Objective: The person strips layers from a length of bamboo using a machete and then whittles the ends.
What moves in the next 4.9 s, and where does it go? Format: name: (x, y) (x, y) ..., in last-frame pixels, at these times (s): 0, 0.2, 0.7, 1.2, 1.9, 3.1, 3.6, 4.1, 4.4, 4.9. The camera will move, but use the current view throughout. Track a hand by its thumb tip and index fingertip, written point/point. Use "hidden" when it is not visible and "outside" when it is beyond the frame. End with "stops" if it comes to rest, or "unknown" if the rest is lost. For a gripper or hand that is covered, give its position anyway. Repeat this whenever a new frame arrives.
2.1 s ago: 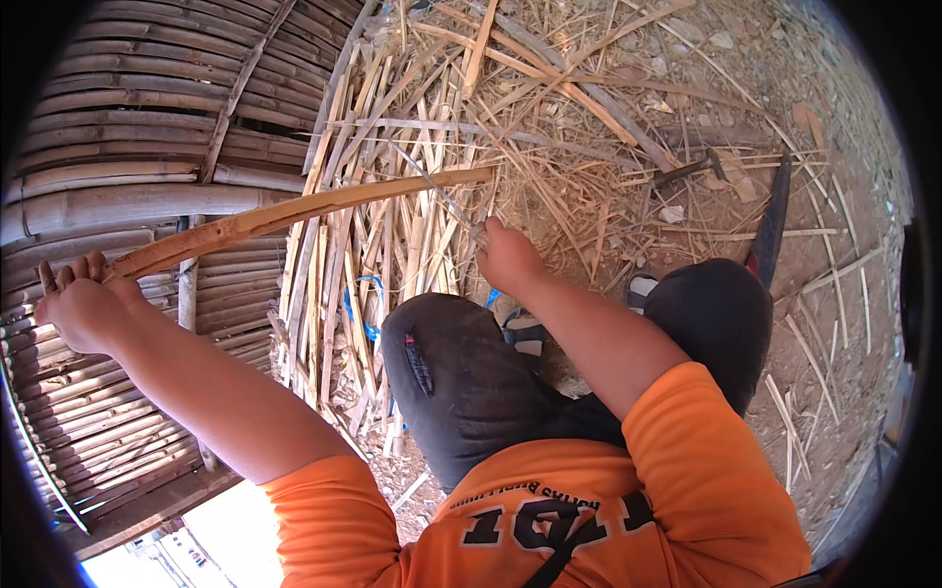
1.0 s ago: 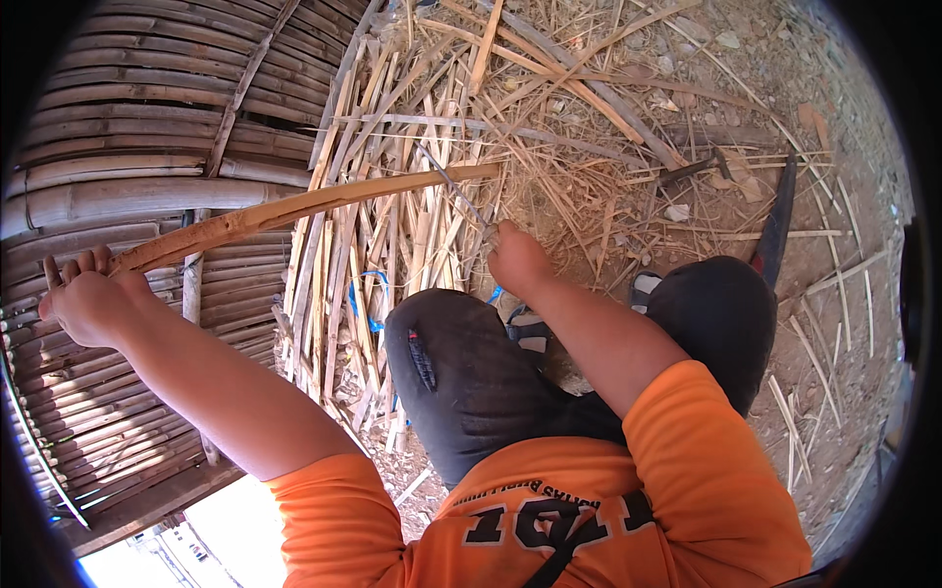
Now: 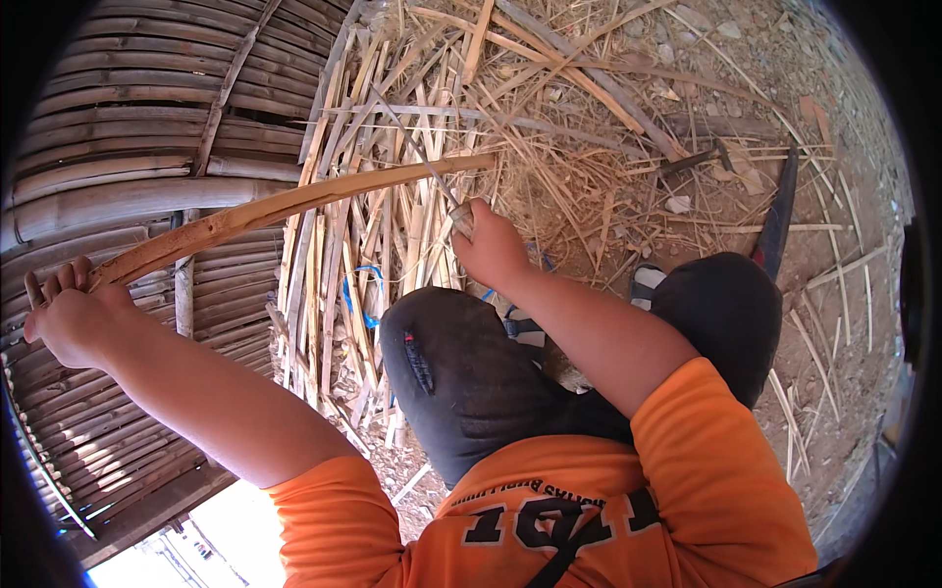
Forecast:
machete: (422, 157) (421, 185) (389, 166) (468, 185) (461, 182) (393, 181) (476, 190) (457, 182) (374, 178) (498, 201)
left hand: (35, 339)/(45, 269) (33, 336)/(43, 271) (46, 324)/(58, 276) (47, 337)/(57, 271) (49, 330)/(59, 270) (44, 313)/(55, 272) (47, 319)/(61, 277) (50, 323)/(64, 274) (45, 311)/(56, 270) (43, 306)/(50, 261)
right hand: (458, 239)/(468, 218) (486, 242)/(490, 221) (447, 233)/(456, 210) (503, 248)/(509, 232) (494, 248)/(501, 228) (463, 239)/(466, 213) (488, 236)/(498, 219) (488, 247)/(499, 232) (438, 244)/(445, 218) (507, 244)/(520, 230)

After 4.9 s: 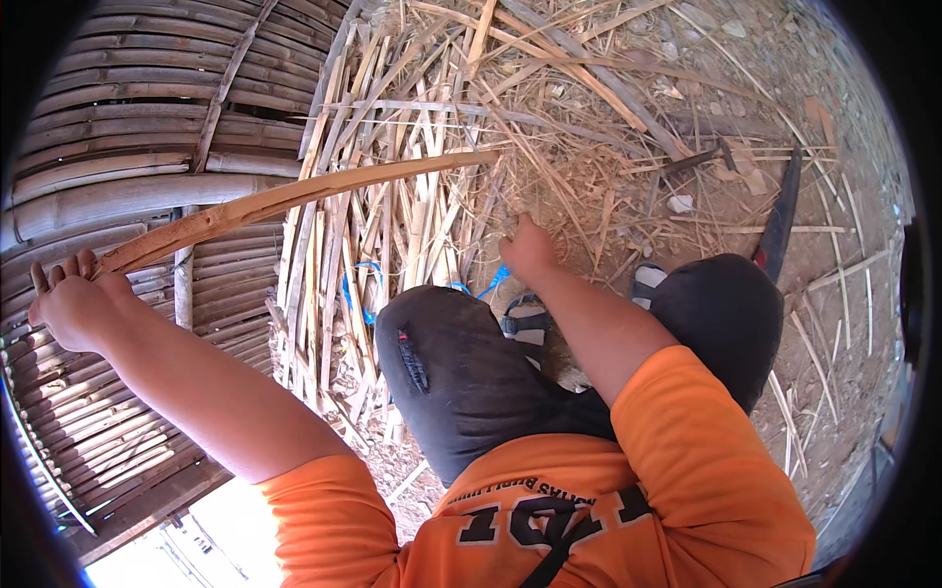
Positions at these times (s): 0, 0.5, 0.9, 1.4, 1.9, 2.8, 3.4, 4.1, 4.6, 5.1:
machete: (499, 198) (418, 188) (356, 172) (366, 177) (439, 182) (329, 192) (387, 183) (344, 187) (439, 178) (465, 183)
left hand: (43, 305)/(49, 261) (53, 291)/(48, 257) (56, 298)/(50, 259) (53, 308)/(55, 268) (52, 311)/(53, 271) (46, 320)/(49, 267) (45, 322)/(52, 266) (46, 315)/(51, 268) (47, 329)/(54, 267) (50, 331)/(56, 272)
right hand: (508, 242)/(521, 227) (472, 253)/(478, 233) (422, 242)/(429, 215) (427, 247)/(434, 220) (480, 244)/(487, 226) (418, 245)/(423, 217) (449, 244)/(454, 223) (419, 243)/(425, 221) (474, 245)/(481, 228) (501, 244)/(509, 231)

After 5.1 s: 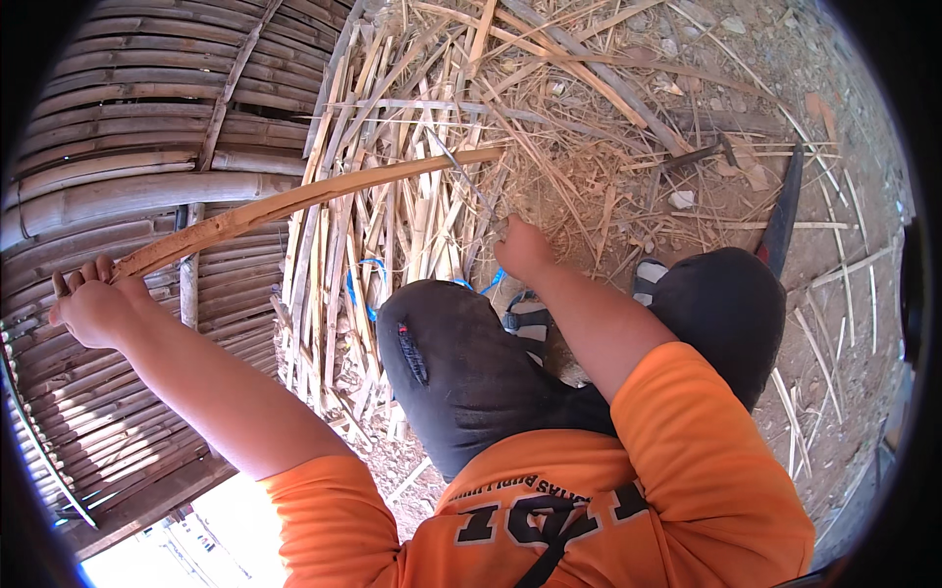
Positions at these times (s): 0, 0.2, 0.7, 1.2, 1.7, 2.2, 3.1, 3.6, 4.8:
long split bamboo strip: (271, 206) (272, 205) (274, 208) (273, 207) (270, 207) (271, 205) (271, 206) (271, 204) (262, 188)
machete: (467, 179) (406, 177) (465, 182) (471, 183) (352, 185) (396, 185) (494, 188) (463, 181) (481, 181)
left hand: (56, 322)/(63, 264) (55, 316)/(63, 262) (59, 324)/(68, 266) (56, 325)/(67, 266) (58, 321)/(64, 267) (56, 320)/(65, 262) (61, 316)/(70, 266) (53, 305)/(61, 263) (29, 244)/(37, 263)
right hand: (503, 240)/(511, 227) (454, 242)/(464, 223) (500, 243)/(510, 230) (508, 245)/(512, 228) (438, 238)/(442, 214) (453, 245)/(460, 226) (518, 246)/(525, 232) (501, 245)/(510, 225) (518, 248)/(526, 232)

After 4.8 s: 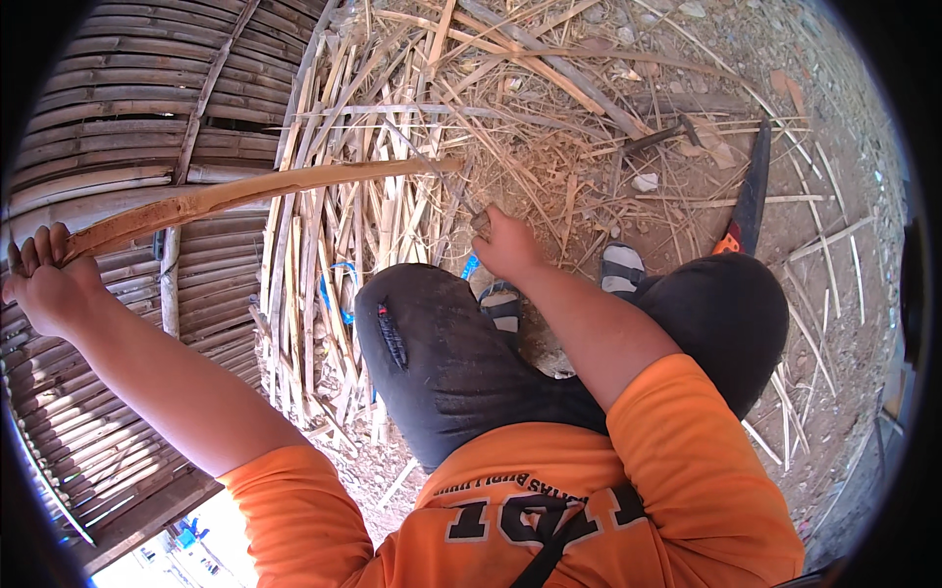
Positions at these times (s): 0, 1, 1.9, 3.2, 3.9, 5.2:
long split bamboo strip: (228, 194) (247, 209) (253, 222) (258, 228) (218, 243) (230, 413)
machete: (439, 178) (416, 184) (467, 193) (453, 188) (485, 178) (768, 112)
left hand: (22, 249)/(29, 265) (28, 293)/(42, 255) (49, 312)/(59, 275) (51, 323)/(62, 288) (57, 330)/(63, 288) (50, 401)/(55, 328)
right hand: (478, 240)/(486, 224) (463, 246)/(468, 230) (489, 248)/(500, 234) (490, 247)/(503, 235) (500, 231)/(504, 224) (735, 135)/(722, 151)

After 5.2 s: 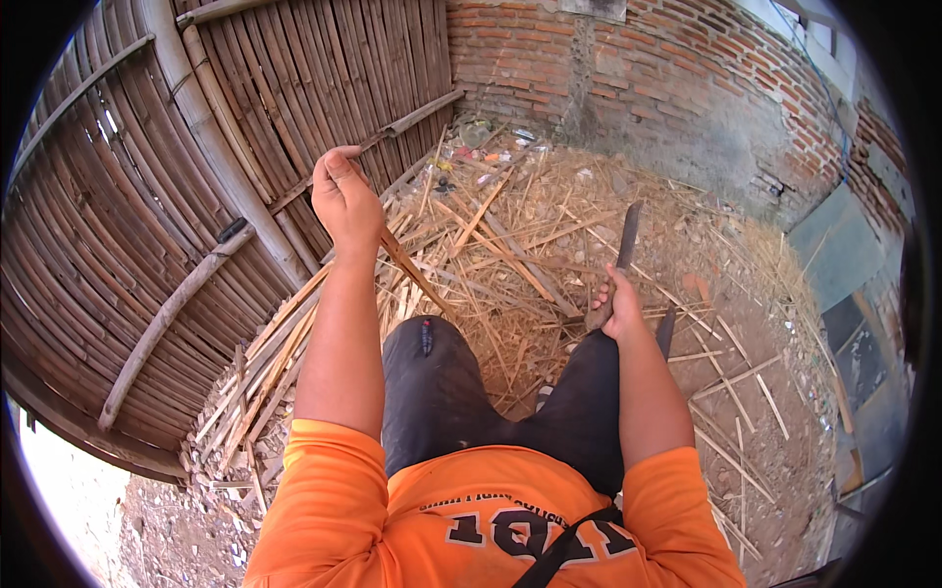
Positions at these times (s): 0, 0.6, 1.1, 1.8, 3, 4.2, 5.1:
long split bamboo strip: (397, 253) (428, 250) (494, 231) hidden (609, 273) (609, 288) (581, 284)
machete: (626, 250) (585, 241) (548, 216) (578, 177) (672, 289) (676, 318) (669, 321)
left hand: (335, 151)/(357, 152) (385, 146)/(407, 147) (523, 100)/(539, 116) (667, 183)/(660, 185) (431, 290)/(417, 269) (445, 277)/(430, 298) (373, 249)/(374, 273)
right hand: (610, 263)/(606, 275) (558, 267)/(564, 273) (515, 271)/(531, 261) (544, 263)/(547, 253) (649, 263)/(647, 268) (692, 296)/(688, 305) (674, 297)/(672, 307)

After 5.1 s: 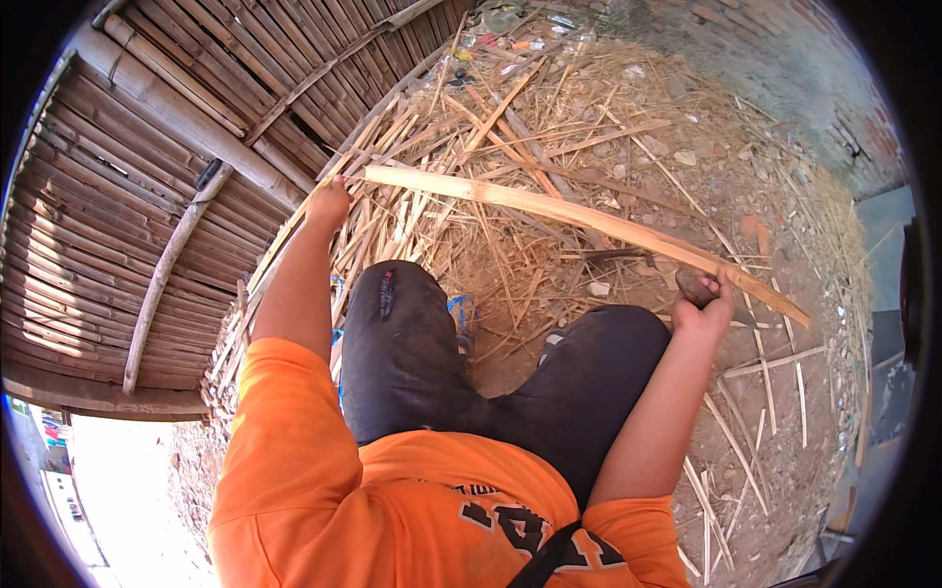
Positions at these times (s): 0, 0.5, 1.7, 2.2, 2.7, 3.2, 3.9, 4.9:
long split bamboo strip: (603, 223) (644, 253) (420, 20) (395, 81) (432, 176) (412, 227) (415, 216) (420, 223)
machete: (712, 300) (736, 316) (726, 300) (742, 248) (578, 142) (438, 179) (484, 138) (501, 139)
left hand: (340, 175)/(349, 200) (549, 271)/(540, 290) outside (334, 207)/(326, 204) (329, 320)/(333, 351) (316, 362)/(317, 386) (309, 376)/(314, 411) (304, 389)/(311, 423)
right hand: (726, 269)/(720, 282) (732, 274)/(726, 281) (717, 270)/(708, 275) (709, 244)/(696, 255) (585, 246)/(607, 227) (516, 231)/(523, 211) (535, 223)/(548, 192) (558, 219)/(571, 199)

